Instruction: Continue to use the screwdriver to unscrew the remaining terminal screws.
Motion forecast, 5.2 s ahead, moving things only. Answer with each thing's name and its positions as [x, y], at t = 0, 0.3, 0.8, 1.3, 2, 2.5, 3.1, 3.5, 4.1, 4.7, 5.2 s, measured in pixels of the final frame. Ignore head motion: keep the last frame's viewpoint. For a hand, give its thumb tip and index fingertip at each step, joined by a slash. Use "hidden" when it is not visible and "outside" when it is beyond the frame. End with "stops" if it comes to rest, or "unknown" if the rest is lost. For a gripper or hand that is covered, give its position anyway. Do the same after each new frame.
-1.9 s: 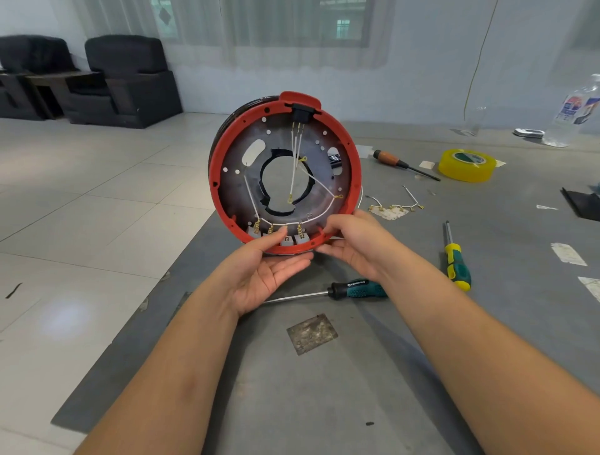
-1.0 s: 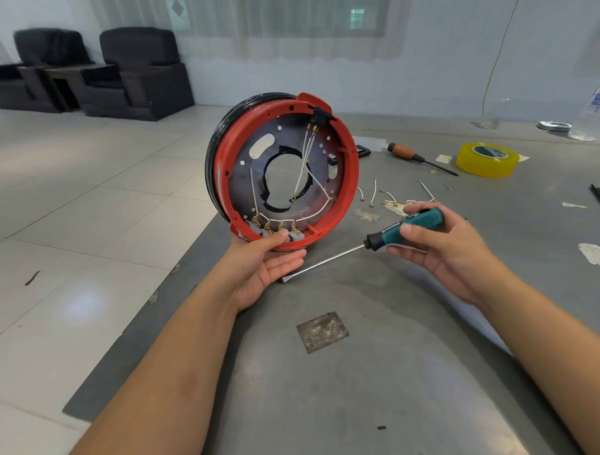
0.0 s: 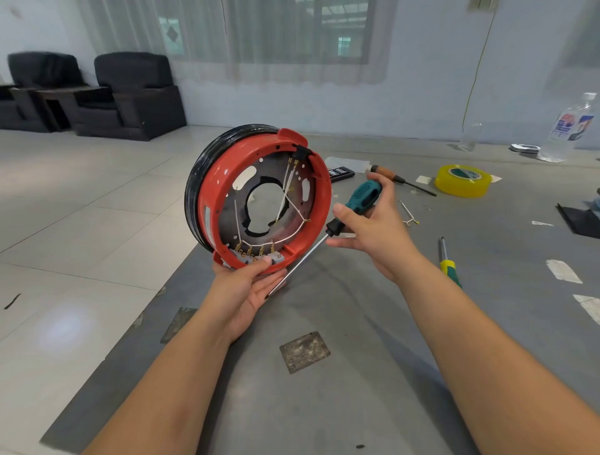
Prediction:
teal and black screwdriver: [335, 227] [347, 208] [340, 206] [342, 205] [334, 218] [336, 240] [334, 248] [338, 241] [337, 238] [340, 233] [333, 243]
right hand: [334, 208]/[362, 175] [353, 193]/[383, 156] [349, 193]/[381, 155] [352, 190]/[387, 153] [344, 209]/[377, 175] [353, 243]/[380, 210] [355, 256]/[378, 224] [358, 243]/[391, 217] [358, 237]/[390, 207] [357, 225]/[387, 196] [352, 243]/[387, 213]

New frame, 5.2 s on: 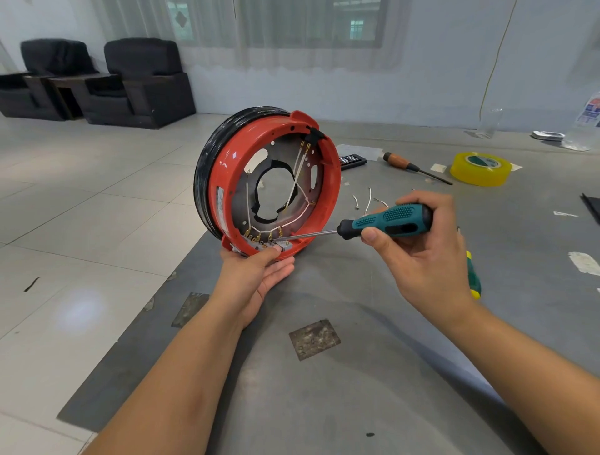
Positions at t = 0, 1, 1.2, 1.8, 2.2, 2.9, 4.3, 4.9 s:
red and black round cooker base with wiring: [267, 183] [258, 183] [255, 182] [259, 182] [250, 179] [272, 181] [259, 184] [264, 186]
teal and black screwdriver: [346, 229] [335, 247] [329, 252] [338, 241] [335, 238] [339, 236] [341, 230] [337, 219]
left hand: [282, 248]/[258, 234] [279, 243]/[257, 236] [277, 245]/[262, 237] [270, 246]/[280, 245] [255, 216]/[261, 233] [249, 219]/[245, 229] [253, 233]/[260, 239] [255, 237]/[258, 241]
right hand: [366, 230]/[404, 198] [351, 264]/[383, 229] [346, 271]/[377, 237] [360, 247]/[393, 218] [355, 246]/[390, 216] [358, 241]/[390, 212] [361, 229]/[395, 201] [352, 210]/[385, 181]

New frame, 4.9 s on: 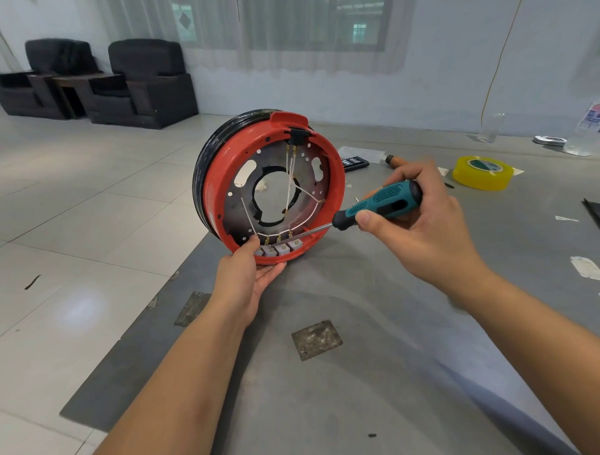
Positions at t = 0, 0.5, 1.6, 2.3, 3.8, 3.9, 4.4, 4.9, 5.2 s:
red and black round cooker base with wiring: [268, 187] [263, 186] [265, 187] [262, 187] [255, 186] stops
teal and black screwdriver: [341, 220] [336, 219] [331, 241] [328, 256] [331, 254] [331, 256] [329, 264] [337, 251] [340, 246]
right hand: [356, 212]/[390, 183] [351, 209]/[386, 181] [350, 247]/[379, 215] [345, 274]/[371, 235] [350, 267]/[379, 233] [350, 271]/[377, 235] [349, 291]/[372, 252] [358, 267]/[387, 234] [363, 253]/[395, 223]

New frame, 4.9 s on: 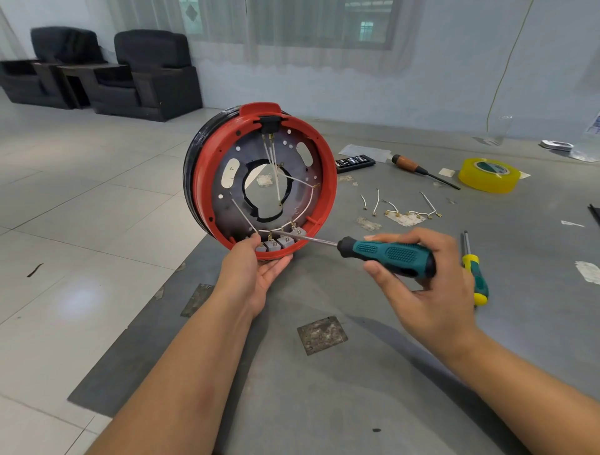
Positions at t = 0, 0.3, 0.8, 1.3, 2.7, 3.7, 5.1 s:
teal and black screwdriver: [347, 247] [350, 242] [338, 218] [332, 201] [335, 249] [357, 224] [353, 237]
right hand: [368, 264]/[398, 232] [374, 250]/[406, 220] [355, 210]/[386, 180] [342, 182]/[372, 155] [355, 266]/[381, 233] [382, 215]/[404, 199] [381, 255]/[397, 238]

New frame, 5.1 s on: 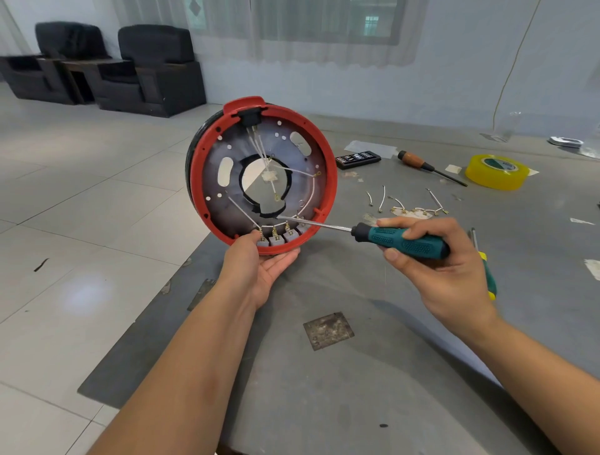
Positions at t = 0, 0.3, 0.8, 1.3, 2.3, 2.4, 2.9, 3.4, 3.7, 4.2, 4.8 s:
red and black round cooker base with wiring: [262, 175] [265, 176] [277, 175] [274, 177] [273, 178] [273, 177] [277, 178] [275, 178] [271, 176] [281, 176] [299, 181]
teal and black screwdriver: [361, 233] [369, 233] [361, 222] [345, 230] [359, 238] [357, 232] [351, 219] [352, 248] [353, 244] [377, 235] [367, 234]
left hand: [266, 233]/[272, 236] [266, 233]/[271, 236] [266, 231]/[270, 236] [266, 230]/[267, 235] [267, 231]/[271, 236] [267, 231]/[271, 236] [268, 232]/[269, 237] [271, 234]/[275, 237] [269, 233]/[276, 238] [270, 228]/[275, 233] [264, 230]/[288, 243]
right hand: [389, 251]/[406, 234] [400, 236]/[425, 213] [386, 219]/[407, 193] [365, 235]/[388, 205] [385, 244]/[410, 218] [381, 235]/[408, 209] [369, 214]/[401, 186] [374, 269]/[399, 238] [378, 260]/[402, 236] [409, 239]/[435, 215] [398, 228]/[425, 207]

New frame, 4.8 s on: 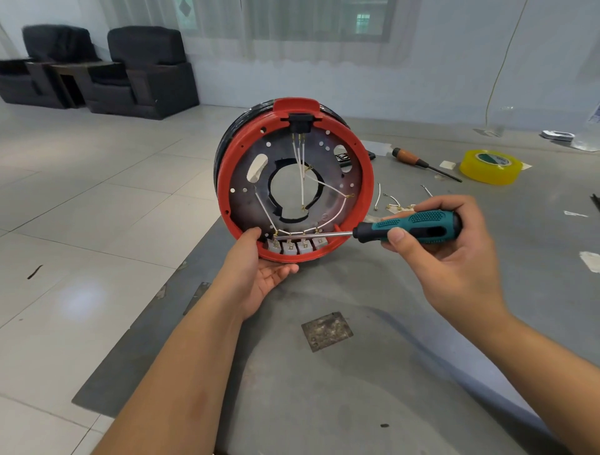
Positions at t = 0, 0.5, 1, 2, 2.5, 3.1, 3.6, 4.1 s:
red and black round cooker base with wiring: [293, 180] [280, 179] [284, 180] [269, 177] [263, 176] [262, 176] [272, 178] [276, 178]
teal and black screwdriver: [363, 233] [358, 220] [350, 220] [322, 252] [317, 258] [345, 251] [360, 236] [340, 225]
left hand: [260, 231]/[283, 244] [254, 241]/[268, 244] [252, 243]/[263, 242] [252, 245]/[254, 244] [253, 244]/[253, 245] [249, 245]/[250, 242] [250, 239]/[250, 239] [256, 240]/[251, 235]
right hand: [394, 226]/[420, 204] [384, 205]/[411, 182] [371, 208]/[402, 184] [340, 268]/[362, 239] [336, 281]/[352, 253] [368, 263]/[392, 236] [388, 241]/[413, 215] [358, 218]/[381, 189]

